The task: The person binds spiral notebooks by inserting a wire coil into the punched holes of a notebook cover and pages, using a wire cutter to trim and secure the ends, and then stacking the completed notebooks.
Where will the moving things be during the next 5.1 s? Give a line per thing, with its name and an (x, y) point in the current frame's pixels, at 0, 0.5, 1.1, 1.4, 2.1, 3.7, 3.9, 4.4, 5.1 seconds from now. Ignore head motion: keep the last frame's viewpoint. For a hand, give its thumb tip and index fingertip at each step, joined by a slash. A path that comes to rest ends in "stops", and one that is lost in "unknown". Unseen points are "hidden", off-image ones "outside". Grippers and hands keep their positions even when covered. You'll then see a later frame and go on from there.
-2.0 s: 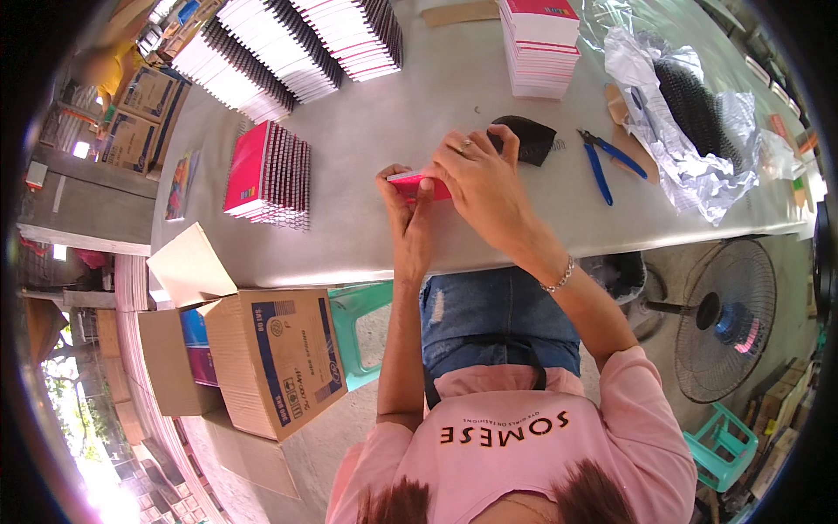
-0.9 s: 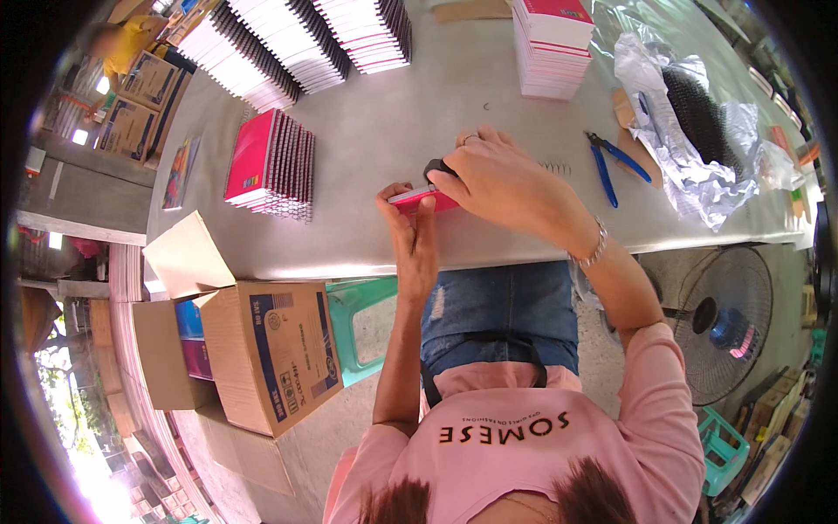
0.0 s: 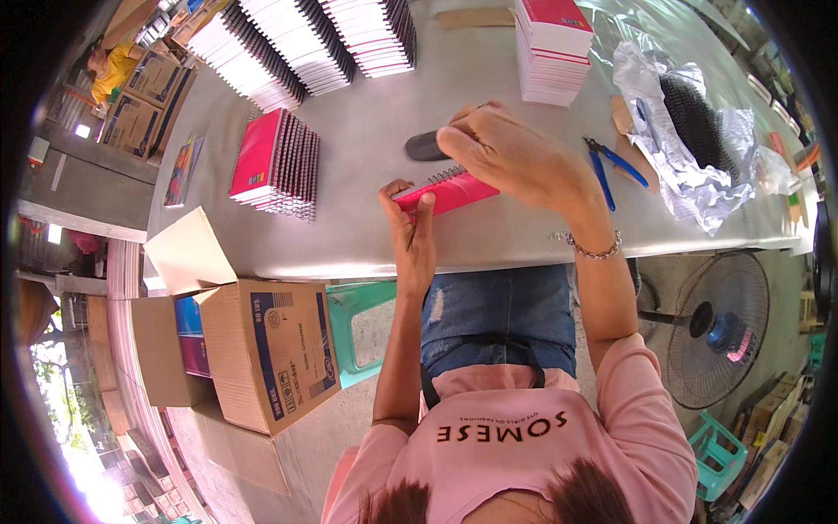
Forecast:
pink notebook: (449, 194) (439, 204) (445, 200) (449, 196) (446, 197) (464, 180) (465, 180) (463, 180) (272, 146)
black rubber pad: (429, 147) (429, 165) (442, 170) (434, 155) (437, 151) (523, 121) stops
blue-handled wire cutter: (606, 164) (606, 164) (606, 164) (606, 164) (606, 164) (451, 235) (445, 234) (455, 244) (582, 168)
black wire coil: (448, 174) (541, 163) (427, 193) (447, 182) (438, 186) (463, 162) (463, 165) (459, 160) (233, 145)
left hand: (425, 191)/(409, 182) (428, 195)/(414, 186) (430, 197)/(414, 186) (418, 203)/(408, 194) (429, 202)/(413, 197) (427, 197)/(424, 182) (419, 207)/(422, 184) (420, 205)/(419, 185) (238, 175)/(232, 178)
right hand: (457, 159)/(472, 161) (438, 177)/(452, 175) (428, 177)/(449, 186) (450, 172)/(460, 173) (443, 168)/(454, 165) (457, 264)/(458, 208) (450, 260)/(449, 208) (462, 239)/(444, 236) (577, 186)/(585, 157)

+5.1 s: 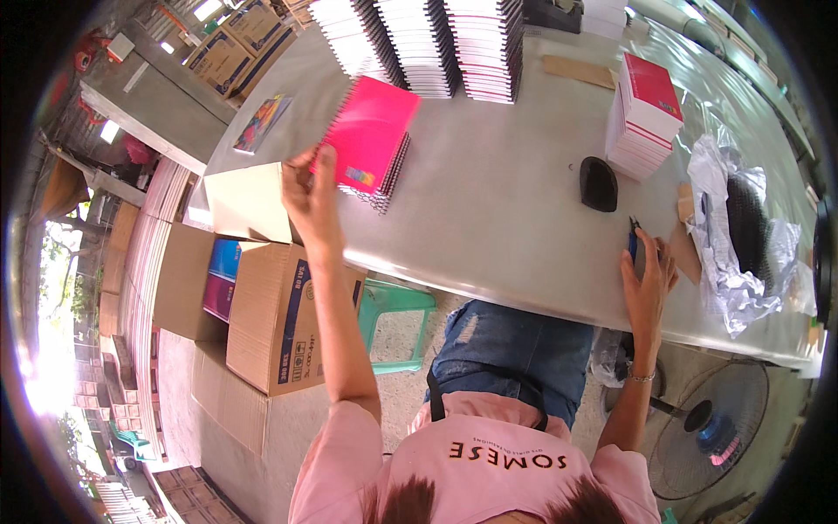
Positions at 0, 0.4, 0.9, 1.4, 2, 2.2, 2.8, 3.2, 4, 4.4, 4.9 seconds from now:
pink notebook: (367, 134) (324, 102) (316, 114) (348, 132) stops
pink notebook: (652, 86) (652, 86) (652, 86) (652, 86) (652, 86) (652, 86) (652, 86) (652, 86) (648, 80) (675, 86) (566, 196)
black wire coil: (335, 121) (303, 77) (337, 95) (369, 134) stops
left hand: (326, 149)/(318, 150) (280, 111)/(280, 106) (316, 65)/(328, 62) (376, 91)/(393, 92) (355, 131)/(356, 110) (357, 130)/(356, 108) (325, 113)/(325, 95) (286, 179)/(298, 164) (388, 270)/(396, 264) (530, 203)/(525, 178) (537, 191)/(544, 176)
right hand: (627, 257)/(641, 232) (627, 255)/(641, 232) (628, 257)/(642, 234) (630, 258)/(643, 235) (628, 262)/(642, 239) (629, 262)/(643, 239) (629, 259)/(643, 236) (694, 207)/(701, 195) (677, 101)/(678, 106) (683, 127)/(686, 116) (761, 242)/(772, 242)

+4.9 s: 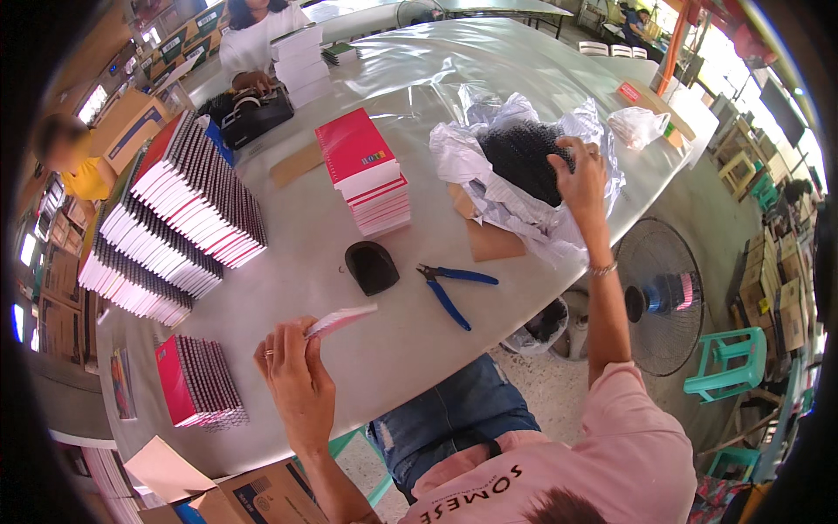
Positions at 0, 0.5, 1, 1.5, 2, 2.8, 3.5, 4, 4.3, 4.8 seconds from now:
pink notebook: (338, 321) (333, 353) (333, 355) (328, 357) (325, 354) (311, 354) (312, 369) (317, 370) (326, 373) (329, 373)
black rubber pad: (372, 267) (372, 267) (372, 267) (372, 267) (372, 267) (372, 267) (374, 301) (378, 298) (397, 304) (379, 334)
black wire coil: hidden hidden (536, 174) (387, 309) (375, 321) (365, 314) (402, 344) (398, 344) (405, 345) (386, 352)
left hand: (313, 340)/(309, 323) (334, 366)/(329, 345) (374, 331)/(332, 338) (373, 331)/(339, 332) (371, 329)/(337, 327) (339, 338)/(299, 334) (356, 356)/(301, 347) (357, 358)/(305, 345) (367, 358)/(311, 341) (368, 361)/(299, 339)
right hand: (551, 156)/(563, 144) (559, 168)/(565, 165) (544, 155)/(534, 143) (383, 322)/(376, 306) (380, 327)/(375, 313) (366, 320)/(362, 311) (399, 303)/(371, 299) (390, 324)/(375, 291) (417, 328)/(391, 310) (397, 347)/(375, 325)

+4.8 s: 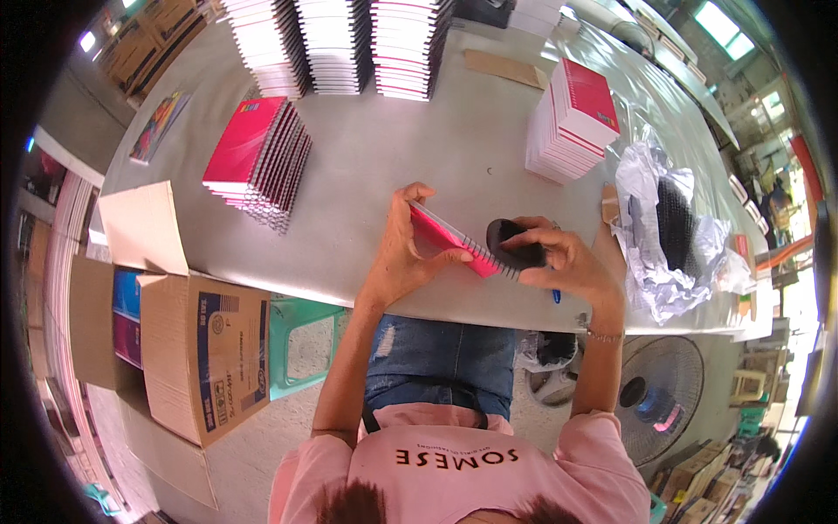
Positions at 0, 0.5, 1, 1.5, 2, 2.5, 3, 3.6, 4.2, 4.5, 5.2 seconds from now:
pink notebook: (452, 240) (452, 243) (463, 239) (465, 246) (462, 246) (477, 239) (482, 237) (481, 232) (237, 122) (236, 133) (246, 132)
black rubber pad: (515, 244) (508, 223) (506, 220) (493, 229) (483, 209) (519, 202) stops
blue-handled wire cutter: (557, 292) (557, 292) (557, 292) (557, 292) (557, 292) (565, 261) (456, 275) (460, 293) (565, 247) stops
black wire coil: (498, 263) (506, 268) (505, 257) (491, 255) (477, 245) (493, 228) (489, 226) (483, 219) (208, 92) (207, 112) (224, 114)
left hand: (469, 258)/(429, 190) (464, 256)/(423, 186) (448, 233)/(437, 201) (444, 237)/(444, 207) (448, 238)/(445, 204) (454, 230)/(448, 222) (433, 240)/(447, 222) (423, 243)/(438, 225) (191, 126)/(188, 125) (191, 144)/(188, 147) (205, 145)/(205, 151)
right hand: (522, 266)/(509, 234) (511, 267)/(503, 234) (506, 252)/(503, 222) (499, 260)/(487, 231) (483, 242)/(477, 215) (549, 282)/(579, 251) (444, 302)/(458, 254) (459, 300)/(444, 272) (596, 330)/(546, 301) (608, 490)/outside (671, 401)/(482, 450)

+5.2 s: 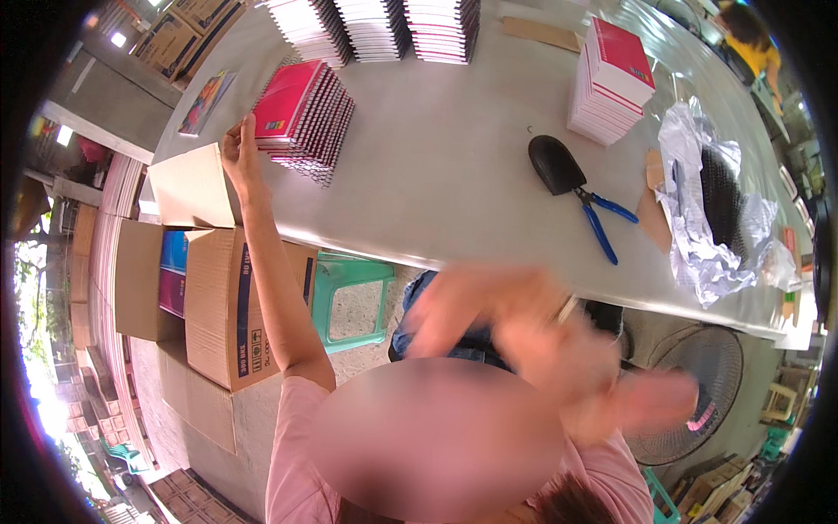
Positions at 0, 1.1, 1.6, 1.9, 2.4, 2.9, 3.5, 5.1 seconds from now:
pink notebook: (623, 52) (634, 54) (499, 180) (471, 199) (473, 204) (471, 205) (477, 205) (463, 189)
black rubber pad: (557, 165) (557, 165) (557, 165) (557, 165) (557, 165) (557, 165) (557, 165) (531, 173)
black wire coil: hidden hidden hidden hidden (734, 231) (760, 219) (566, 211) (541, 213)
left hand: (249, 114)/(249, 120) (476, 97)/(452, 60) (481, 174)/(487, 161) (470, 204)/(473, 190) (511, 218)/(483, 191) (507, 212)/(484, 191) (509, 213)/(489, 187) (484, 198)/(437, 159)
right hand: (695, 367)/(470, 389) (647, 83)/(653, 84) (747, 227)/(756, 234) (720, 230)/(722, 242) (730, 233)/(732, 246) (774, 244)/(774, 231) (542, 214)/(550, 198) (534, 203)/(537, 164)

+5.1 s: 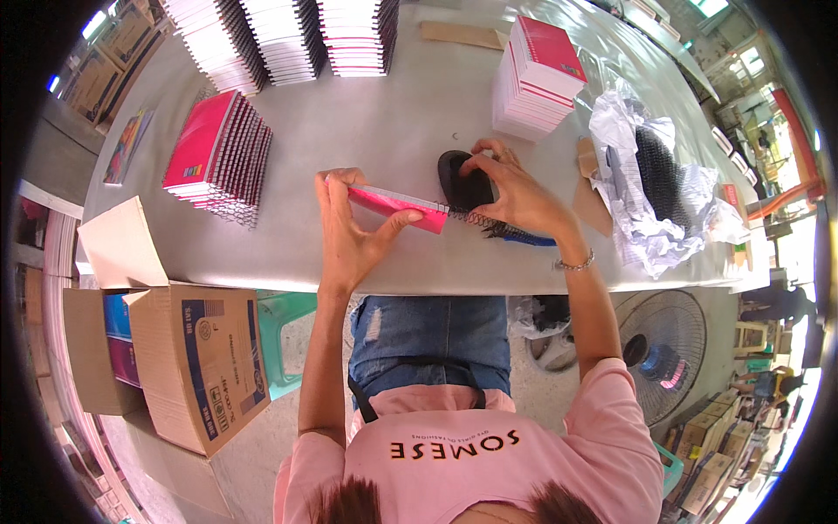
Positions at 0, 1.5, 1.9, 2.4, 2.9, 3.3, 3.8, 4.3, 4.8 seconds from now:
pink notebook: (395, 208) (408, 214) (411, 217) (415, 219) (414, 215) (415, 219) (419, 221) (418, 217) (432, 215)
black rubber pad: (463, 181) (485, 183) (522, 176) (486, 200) (482, 187) (476, 198) (441, 195) (430, 187) (444, 178)
blue-handled wire cutter: (515, 234) (515, 234) (515, 234) (515, 234) (515, 234) (515, 234) (515, 234) (515, 234) (554, 204)
black wire coil: (479, 221) (487, 241) (491, 239) (495, 237) (486, 233) (474, 237) (454, 229) (437, 219) (449, 203)
left hand: (419, 216)/(365, 182) (428, 225)/(380, 182) (432, 226)/(386, 185) (431, 229)/(375, 170) (434, 231)/(376, 163) (432, 232)/(379, 163) (428, 232)/(384, 163) (427, 228)/(387, 166) (407, 204)/(393, 192)
right hand: (470, 210)/(469, 170) (475, 219)/(481, 176) (508, 202)/(512, 173) (493, 232)/(478, 207) (477, 216)/(483, 190) (478, 214)/(471, 202) (462, 204)/(448, 201) (442, 216)/(437, 195) (554, 226)/(568, 186)

